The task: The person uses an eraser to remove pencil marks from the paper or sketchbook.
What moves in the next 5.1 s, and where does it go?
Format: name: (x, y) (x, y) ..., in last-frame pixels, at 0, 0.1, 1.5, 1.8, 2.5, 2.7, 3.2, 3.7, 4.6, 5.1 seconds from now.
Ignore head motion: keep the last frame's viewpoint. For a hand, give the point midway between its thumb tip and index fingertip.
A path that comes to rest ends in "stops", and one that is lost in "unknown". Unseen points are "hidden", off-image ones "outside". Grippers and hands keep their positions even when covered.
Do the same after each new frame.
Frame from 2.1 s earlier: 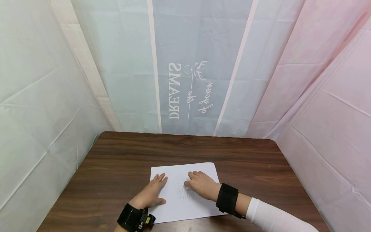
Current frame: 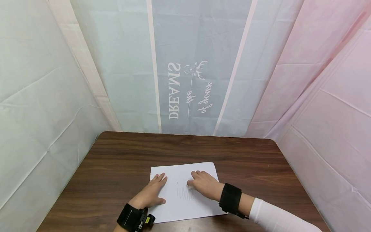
small white eraser: (190, 186) (190, 186) (192, 186) (193, 186) (194, 186) (194, 186) (195, 186) (196, 186) stops
right hand: (194, 187) (194, 187) (196, 187) (196, 187) (197, 187) (197, 187) (199, 186) (199, 187) stops

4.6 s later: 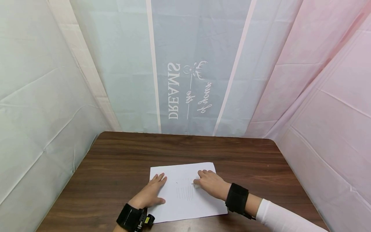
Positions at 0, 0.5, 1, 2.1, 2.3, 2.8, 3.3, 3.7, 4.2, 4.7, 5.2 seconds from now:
small white eraser: (197, 186) (198, 185) (199, 185) (199, 185) (200, 185) (191, 186) (181, 189) (177, 191) stops
right hand: (201, 186) (202, 187) (203, 186) (204, 186) (203, 187) (195, 188) (185, 191) (181, 193) stops

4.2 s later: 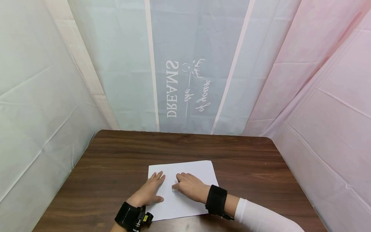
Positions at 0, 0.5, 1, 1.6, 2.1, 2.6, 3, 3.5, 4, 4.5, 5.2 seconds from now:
small white eraser: (175, 190) (177, 190) (178, 190) (179, 190) (180, 190) (181, 189) (182, 189) (183, 189) (184, 189) stops
right hand: (178, 191) (179, 191) (180, 191) (182, 191) (183, 190) (185, 190) (186, 190) (187, 190) (188, 190) stops

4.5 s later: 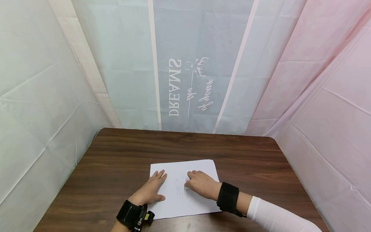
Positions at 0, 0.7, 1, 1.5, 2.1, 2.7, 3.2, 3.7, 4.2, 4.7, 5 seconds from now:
small white eraser: (187, 188) (188, 188) (189, 187) (190, 187) (191, 187) (192, 187) (192, 186) (193, 186) stops
right hand: (191, 189) (192, 189) (193, 188) (194, 189) (194, 189) (195, 188) (196, 188) (197, 188) stops

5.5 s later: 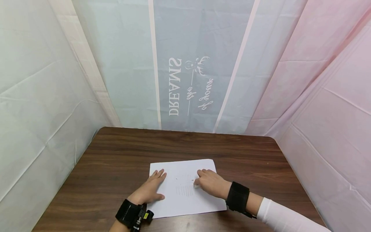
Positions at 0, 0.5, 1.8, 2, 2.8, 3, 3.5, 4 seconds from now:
small white eraser: (197, 186) (198, 186) (195, 185) (190, 184) (175, 189) stops
right hand: (200, 187) (201, 187) (199, 186) (195, 186) (179, 192) stops

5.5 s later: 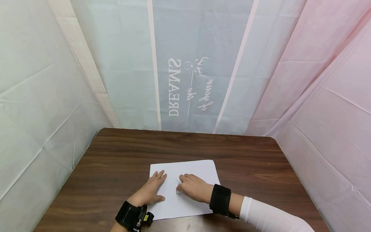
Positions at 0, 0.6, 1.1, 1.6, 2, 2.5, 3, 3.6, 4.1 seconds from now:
small white eraser: (179, 192) (180, 192) (182, 192) (183, 191) (185, 191) (186, 191) (187, 191) stops
right hand: (183, 193) (184, 194) (186, 194) (187, 193) (188, 193) (190, 193) (191, 193) stops

